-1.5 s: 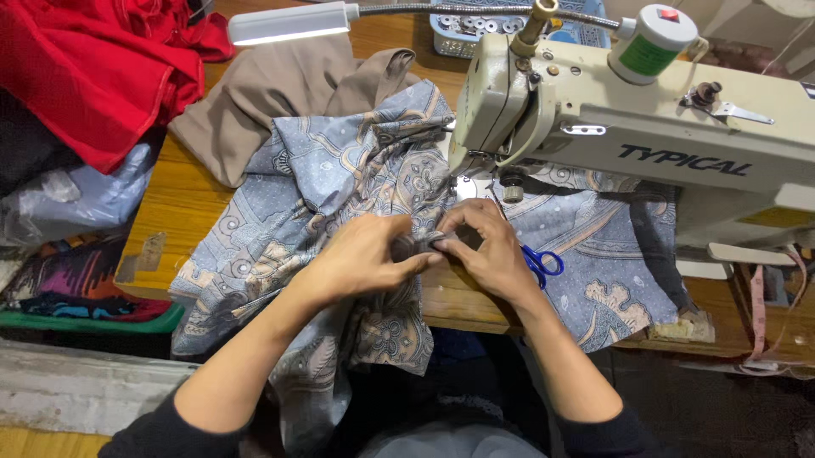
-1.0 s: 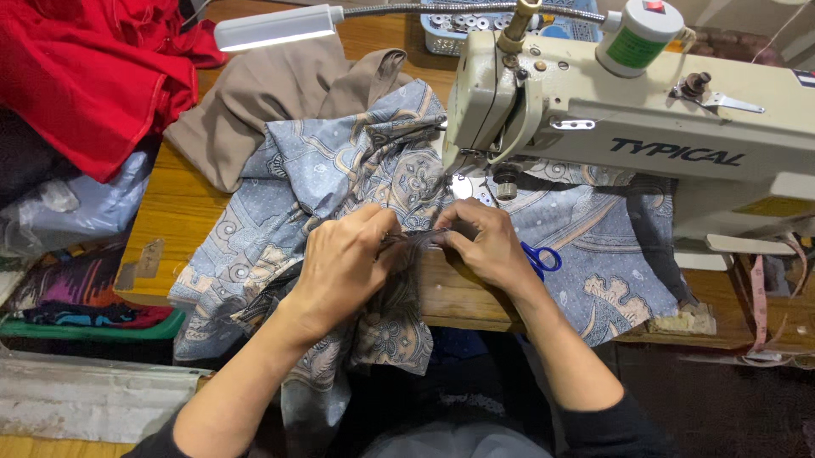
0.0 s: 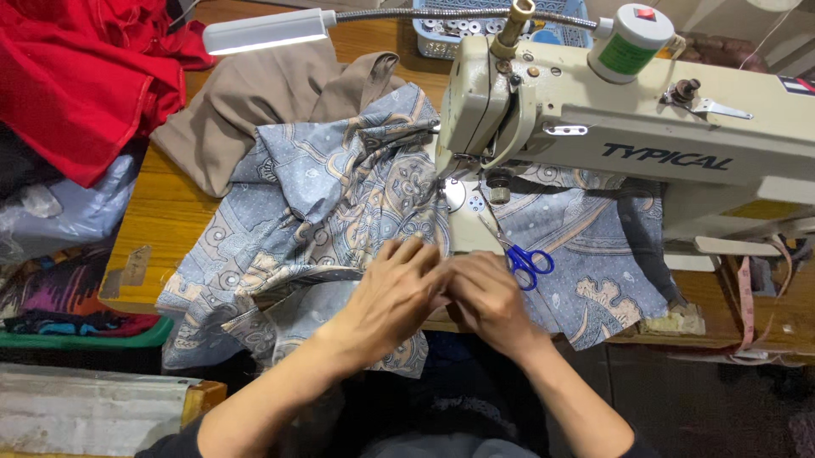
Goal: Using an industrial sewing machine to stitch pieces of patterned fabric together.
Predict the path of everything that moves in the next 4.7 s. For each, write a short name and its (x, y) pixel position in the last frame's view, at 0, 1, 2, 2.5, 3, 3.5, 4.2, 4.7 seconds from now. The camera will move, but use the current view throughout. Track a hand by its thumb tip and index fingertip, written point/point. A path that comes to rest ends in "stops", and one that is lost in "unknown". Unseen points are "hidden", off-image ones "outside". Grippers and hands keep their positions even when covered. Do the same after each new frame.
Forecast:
left hand: (443, 293)/(450, 271) (399, 288)/(437, 241) (405, 275)/(438, 231) (412, 270)/(437, 234) (420, 277)/(435, 239) (433, 277)/(441, 237) (413, 260)/(442, 235) (411, 251)/(436, 235)
right hand: (439, 283)/(443, 290) (430, 287)/(426, 284) (435, 272)/(427, 267) (436, 267)/(430, 264) (439, 257)/(433, 257) (443, 253)/(438, 255) stops

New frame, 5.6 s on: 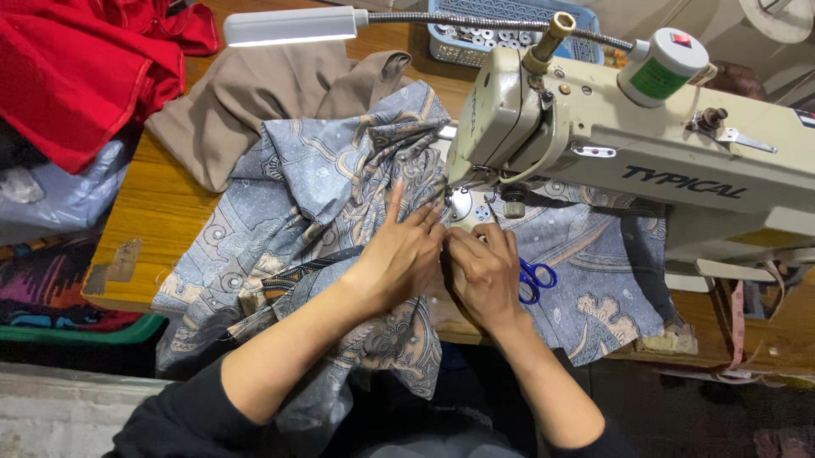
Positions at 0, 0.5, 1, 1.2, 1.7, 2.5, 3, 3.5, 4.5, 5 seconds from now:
left hand: (426, 257)/(440, 227) (425, 248)/(435, 230) (375, 278)/(365, 288) (376, 278)/(360, 291) (413, 289)/(389, 301) (400, 289)/(429, 275) (405, 289)/(434, 271) (406, 283)/(433, 262) (398, 265)/(429, 244) (412, 261)/(432, 238)
right hand: (451, 245)/(448, 248) (449, 238)/(447, 244) (433, 258)/(429, 257) (435, 260)/(432, 261) (427, 275)/(423, 272) (437, 298)/(427, 302) (441, 300)/(429, 300) (438, 288)/(430, 292) (442, 267)/(432, 269) (445, 257)/(436, 263)

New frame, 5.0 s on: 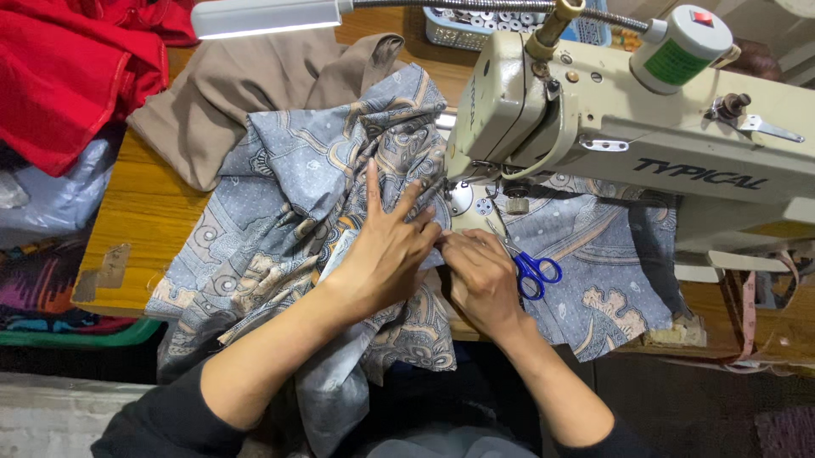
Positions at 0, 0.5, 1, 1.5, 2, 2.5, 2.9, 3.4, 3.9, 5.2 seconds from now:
blue-grey patterned garment: (321, 219) (320, 222) (317, 243) (319, 267) (325, 272) (326, 265) (324, 266) (326, 276) (317, 250) (312, 256)
left hand: (415, 256)/(435, 231) (420, 256)/(441, 227) (394, 302)/(386, 285) (404, 341)/(399, 348) (429, 372)/(437, 370) (420, 370)/(438, 359) (419, 369)/(439, 356) (464, 441)/(436, 448) (410, 366)/(427, 352) (410, 319)/(444, 270)
right hand: (450, 251)/(440, 257) (448, 250)/(440, 258) (441, 279)/(439, 283) (434, 314)/(440, 314) (446, 349)/(444, 343) (448, 365)/(456, 368) (456, 361)/(456, 361) (479, 403)/(467, 392) (487, 395)/(454, 394) (441, 373)/(425, 373)

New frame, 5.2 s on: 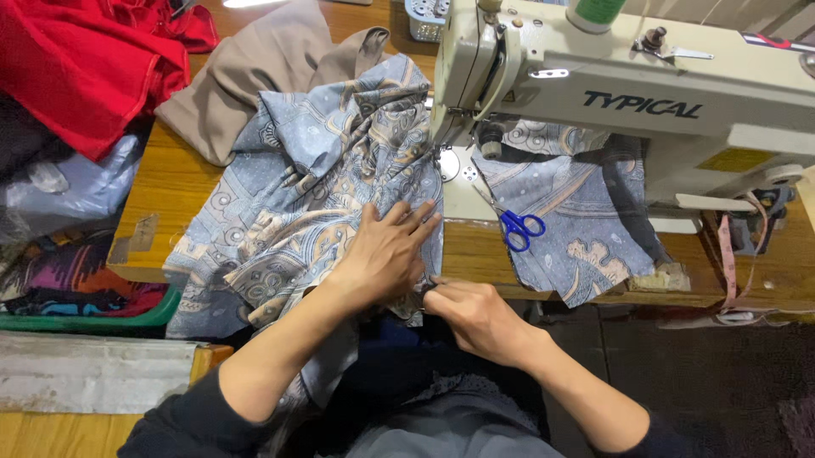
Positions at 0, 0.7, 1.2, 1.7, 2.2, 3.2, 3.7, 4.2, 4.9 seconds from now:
blue-grey patterned garment: (321, 204) (318, 198) (318, 195) (317, 194) (316, 194) (317, 192) stops
left hand: (410, 259)/(438, 216) (411, 255)/(436, 212) (411, 245)/(435, 203) (412, 236)/(436, 195) (411, 238)/(429, 220) (416, 276)/(428, 232) (411, 269)/(428, 224) (411, 270)/(430, 218) (409, 260)/(429, 206)
right hand: (440, 303)/(426, 307) (435, 297)/(421, 303) (434, 288)/(430, 298) (434, 283)/(430, 290) (438, 273)/(431, 285) (428, 254)/(424, 270) (427, 252)/(422, 262) (429, 248)/(422, 256) (433, 241)/(427, 248)

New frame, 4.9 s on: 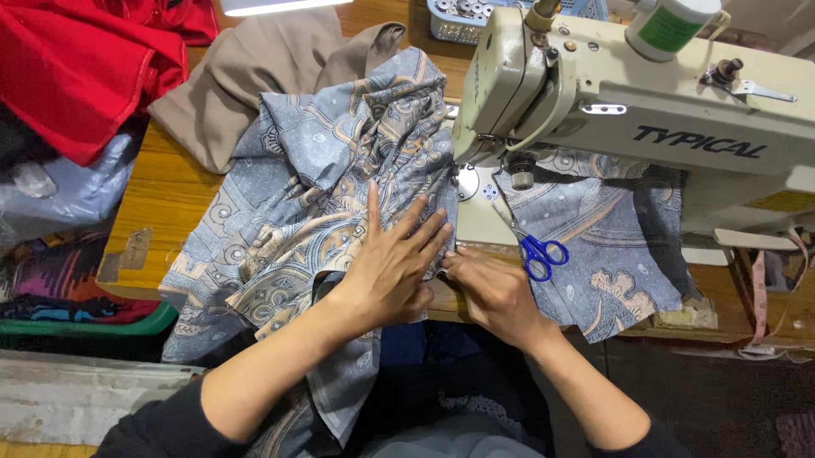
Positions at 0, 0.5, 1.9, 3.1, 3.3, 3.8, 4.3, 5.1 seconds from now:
left hand: (425, 289)/(449, 230) (428, 287)/(448, 224) (415, 246)/(444, 243) (424, 259)/(449, 240) (427, 255)/(447, 235) (423, 252)/(446, 230) (419, 253)/(447, 229) (429, 237)/(446, 208)
right hand: (453, 272)/(446, 279) (448, 269)/(446, 274) (451, 252)/(448, 256) (471, 239)/(464, 237) (468, 241)/(456, 231) (464, 250)/(450, 235) (460, 243)/(454, 225) (461, 248)/(458, 233)

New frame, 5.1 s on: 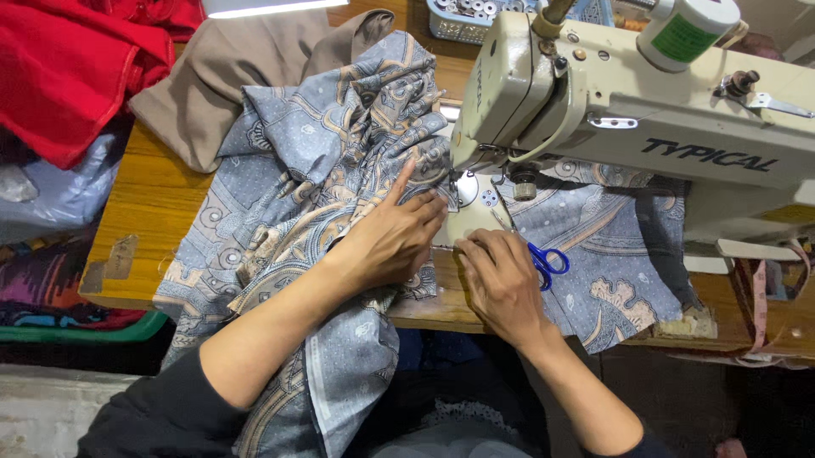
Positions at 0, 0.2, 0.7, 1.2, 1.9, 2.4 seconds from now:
left hand: (428, 245)/(445, 215) (427, 243)/(446, 211) (421, 238)/(447, 204) (421, 229)/(448, 196) (427, 231)/(447, 187) (374, 243)/(355, 242)
right hand: (461, 257)/(457, 242) (463, 255)/(459, 244) (465, 255)/(460, 247) (465, 253)/(463, 245) (465, 253)/(463, 245) (464, 267)/(457, 259)

